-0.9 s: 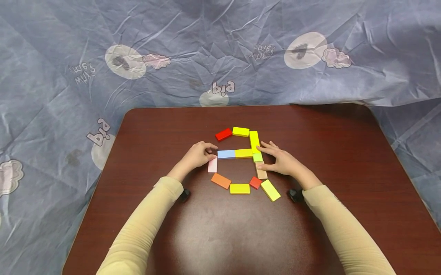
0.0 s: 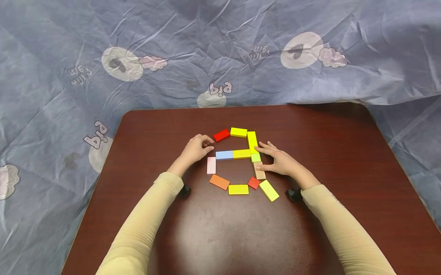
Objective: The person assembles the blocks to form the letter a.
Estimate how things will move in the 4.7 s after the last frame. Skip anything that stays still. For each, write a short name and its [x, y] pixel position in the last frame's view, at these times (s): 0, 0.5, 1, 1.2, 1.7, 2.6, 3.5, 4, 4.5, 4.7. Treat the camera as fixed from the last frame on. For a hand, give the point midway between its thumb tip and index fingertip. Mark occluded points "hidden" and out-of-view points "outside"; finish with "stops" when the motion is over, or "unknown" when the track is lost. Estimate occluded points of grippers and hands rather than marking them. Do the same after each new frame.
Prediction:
left hand: [219, 146] [223, 138] [218, 139] [215, 148] [224, 166] unknown

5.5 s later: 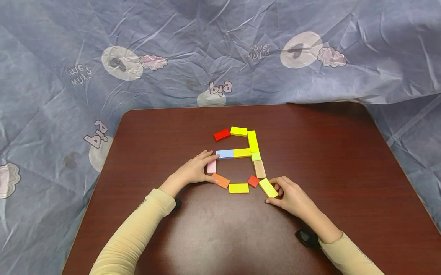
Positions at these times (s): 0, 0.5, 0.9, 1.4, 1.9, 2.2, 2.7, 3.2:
right hand: [273, 194] [274, 194] [276, 194] [275, 194] [275, 194] [275, 176] [263, 157] [262, 156]

